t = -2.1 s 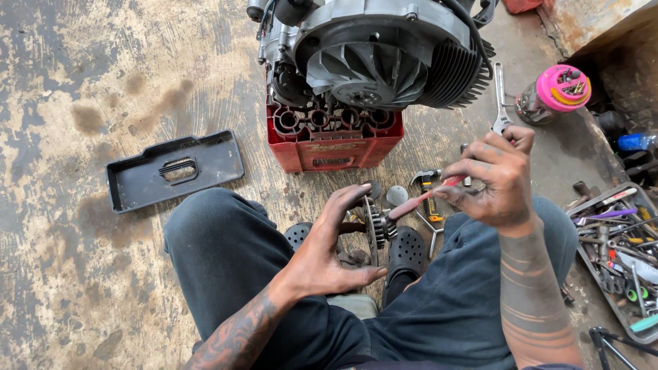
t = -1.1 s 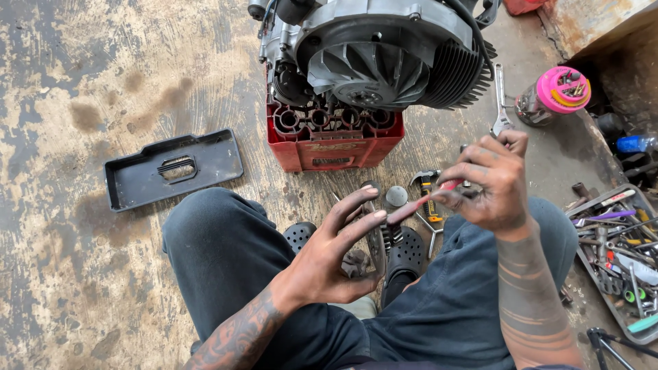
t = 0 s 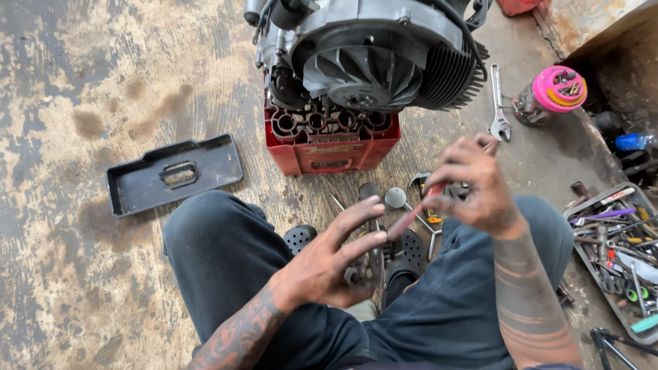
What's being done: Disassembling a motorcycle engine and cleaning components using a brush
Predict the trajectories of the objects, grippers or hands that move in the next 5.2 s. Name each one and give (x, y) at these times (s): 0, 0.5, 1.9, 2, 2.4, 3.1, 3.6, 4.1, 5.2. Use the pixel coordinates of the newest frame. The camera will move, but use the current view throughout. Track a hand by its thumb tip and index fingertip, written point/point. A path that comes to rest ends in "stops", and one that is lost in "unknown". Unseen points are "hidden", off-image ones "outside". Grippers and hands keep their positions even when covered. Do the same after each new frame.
metal clutch gear with round plate: (380, 255) (388, 266) (355, 232) (357, 231) (356, 232) (363, 238) (364, 242) (353, 219) (313, 192)
red-handled cleaning brush: (429, 197) (417, 199) (398, 194) (400, 190) (394, 194) (406, 197) (411, 198) (417, 181) (387, 188)
left hand: (377, 278)/(385, 238) (379, 312)/(391, 222) (334, 214)/(365, 204) (337, 213)/(370, 202) (319, 196)/(375, 207) (334, 205)/(380, 202) (340, 210)/(385, 209) (332, 214)/(366, 203) (301, 215)/(295, 167)
right hand: (423, 205)/(424, 193) (412, 212)/(409, 206) (391, 196)/(400, 195) (389, 195)/(399, 194) (383, 195)/(400, 192) (393, 198)/(405, 199) (398, 205)/(408, 200) (407, 188)/(413, 177) (376, 192)/(376, 190)

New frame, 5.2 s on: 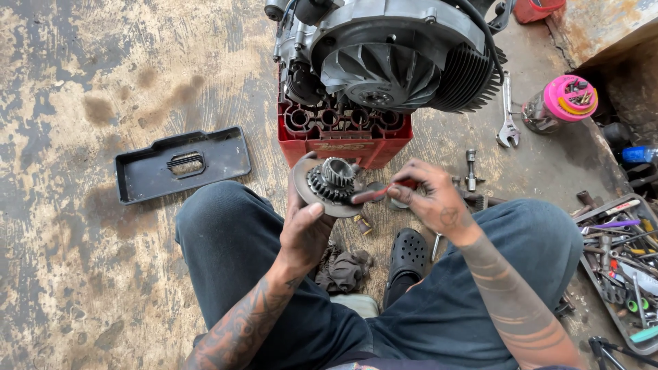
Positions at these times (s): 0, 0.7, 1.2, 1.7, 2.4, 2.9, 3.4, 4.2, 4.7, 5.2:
metal clutch gear with round plate: (329, 186) (337, 187) (344, 184) (334, 191) (349, 192) (346, 189) (333, 181) (353, 195) (339, 194) (339, 197)
red-handled cleaning brush: (401, 186) (426, 169) (419, 169) (401, 187) (388, 210) (390, 207) (387, 206) (416, 198) (430, 192) (421, 190)
left hand: (317, 207)/(312, 160) (304, 190)/(340, 161) (311, 192)/(341, 160) (363, 225)/(307, 164) (361, 207)/(355, 208) (375, 221)/(314, 159) (334, 200)/(312, 159) (317, 176)/(369, 185) (305, 171)/(369, 186) (303, 171)/(369, 189)
right hand: (390, 189)/(389, 187) (417, 174)/(415, 172) (407, 176)/(413, 169) (389, 189)/(393, 185) (384, 211)/(385, 227) (384, 203)/(383, 214) (382, 201)/(384, 213) (406, 198)/(410, 199) (420, 196)/(425, 192) (410, 193)/(413, 188)

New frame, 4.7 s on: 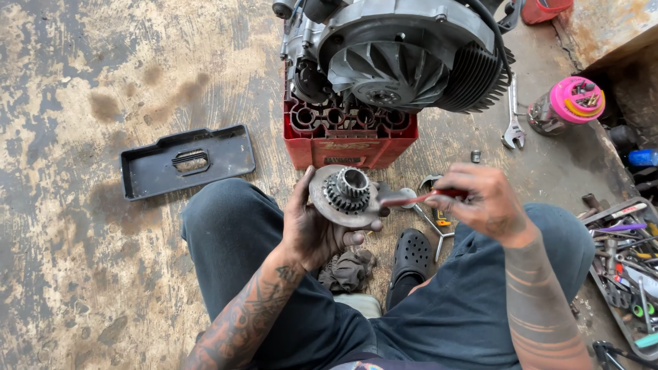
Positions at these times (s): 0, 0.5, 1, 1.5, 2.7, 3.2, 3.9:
metal clutch gear with round plate: (344, 194) (344, 197) (345, 197) (349, 201) (355, 208) (349, 203) (375, 213)
red-handled cleaning brush: (436, 193) (427, 191) (435, 182) (434, 180) (439, 184) (440, 187) (398, 217)
left hand: (311, 171)/(375, 186) (309, 170)/(375, 189) (312, 168)/(374, 188) (323, 195)/(363, 177) (332, 220)/(359, 168) (320, 222)/(359, 166) (392, 253)/(373, 169)
right hand: (426, 197)/(431, 194) (416, 194)/(419, 190) (421, 184)/(426, 184) (432, 177)/(427, 193) (428, 190)/(429, 185) (438, 192)/(431, 181) (396, 216)/(396, 210)

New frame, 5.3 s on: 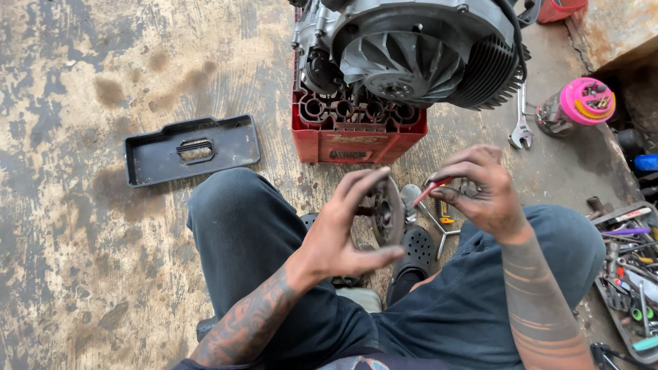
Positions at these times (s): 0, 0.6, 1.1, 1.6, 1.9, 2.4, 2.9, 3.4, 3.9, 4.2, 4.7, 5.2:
metal clutch gear with round plate: (387, 214) (373, 214) (370, 201) (366, 194) (364, 202) (358, 205) (375, 199) (380, 203) (390, 212) (395, 214) (396, 220) (395, 221)
red-handled cleaning brush: (424, 193) (452, 223) (441, 199) (502, 183) (456, 175) (467, 171) (441, 191) (466, 192) (446, 200) (447, 200) (454, 186) (444, 202)
left hand: (398, 256)/(385, 171) (357, 180)/(394, 213) (370, 219)/(372, 167) (351, 208)/(368, 157) (337, 206)/(372, 178) (333, 202)/(369, 172) (379, 229)/(371, 156) (380, 238)/(380, 161) (380, 237)/(400, 180) (384, 232)/(407, 184) (390, 240)/(407, 180) (396, 248)/(405, 179)
right hand: (430, 196)/(432, 179) (453, 222)/(442, 221) (443, 202)/(443, 193) (495, 188)/(488, 181) (451, 181)/(456, 172) (463, 183)/(467, 172) (436, 196)/(440, 186) (466, 195)/(464, 184) (451, 202)/(450, 187) (450, 202)/(451, 188) (450, 195)/(452, 181) (445, 205)/(447, 191)

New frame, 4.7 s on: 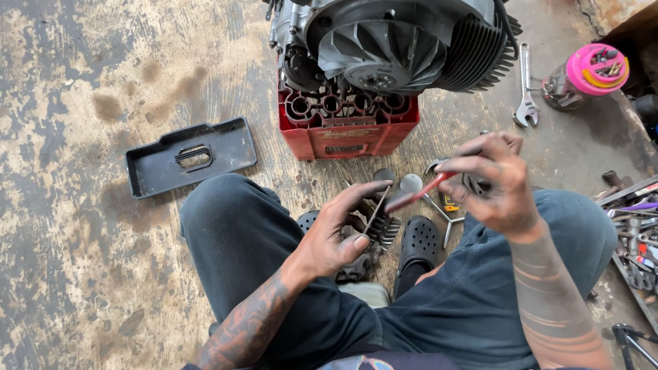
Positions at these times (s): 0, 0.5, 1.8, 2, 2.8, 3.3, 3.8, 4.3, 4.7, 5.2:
metal clutch gear with round plate: (377, 220) (375, 221) (404, 207) (394, 227) (370, 232) (345, 221) (378, 229) (383, 238) (379, 239) (376, 238)
red-handled cleaning brush: (440, 179) (431, 196) (482, 148) (463, 167) (447, 189) (430, 214) (433, 241) (439, 213) (443, 204) (443, 204)
left hand: (368, 243)/(389, 177) (374, 251)/(385, 176) (407, 259)/(370, 153) (403, 251)/(402, 188) (387, 260)/(380, 198) (377, 247)/(368, 191) (395, 252)/(390, 208) (405, 263)/(401, 215) (399, 261)/(392, 220) (397, 258)/(391, 218)
right hand: (436, 189)/(438, 174) (432, 199)/(433, 185) (441, 194)/(436, 190) (429, 210)/(423, 207) (432, 216)/(423, 215) (432, 221)/(425, 216) (424, 209)/(441, 219) (434, 183)/(451, 193) (444, 178)/(454, 189) (445, 176)/(457, 190)

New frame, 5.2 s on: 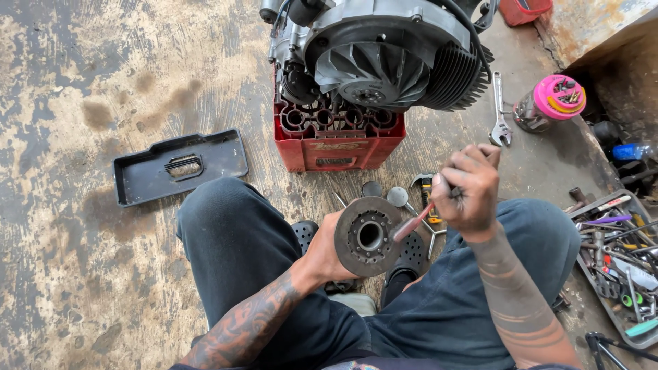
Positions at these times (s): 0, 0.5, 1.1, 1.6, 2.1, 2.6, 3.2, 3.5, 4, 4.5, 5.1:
red-handled cleaning brush: (430, 208) (418, 230) (438, 212) (435, 213) (434, 214) (434, 214) (434, 214) (433, 214) (481, 186) (470, 181) (480, 189)
left hand: (389, 255)/(383, 218) (388, 251)/(380, 214) (385, 254)/(375, 222) (385, 254)/(375, 222) (384, 256)/(374, 225) (383, 257)/(375, 226) (389, 255)/(378, 225) (389, 256)/(379, 225) (386, 250)/(378, 214) (381, 241)/(375, 219) (391, 243)/(384, 211)
right hand: (431, 182)/(442, 196) (421, 195)/(435, 208) (443, 178)/(455, 197) (437, 178)/(454, 200) (437, 179)/(454, 200) (437, 179)/(453, 200) (434, 179)/(451, 200) (435, 179)/(451, 200) (515, 184)/(454, 195) (479, 176)/(434, 201) (468, 191)/(428, 201)

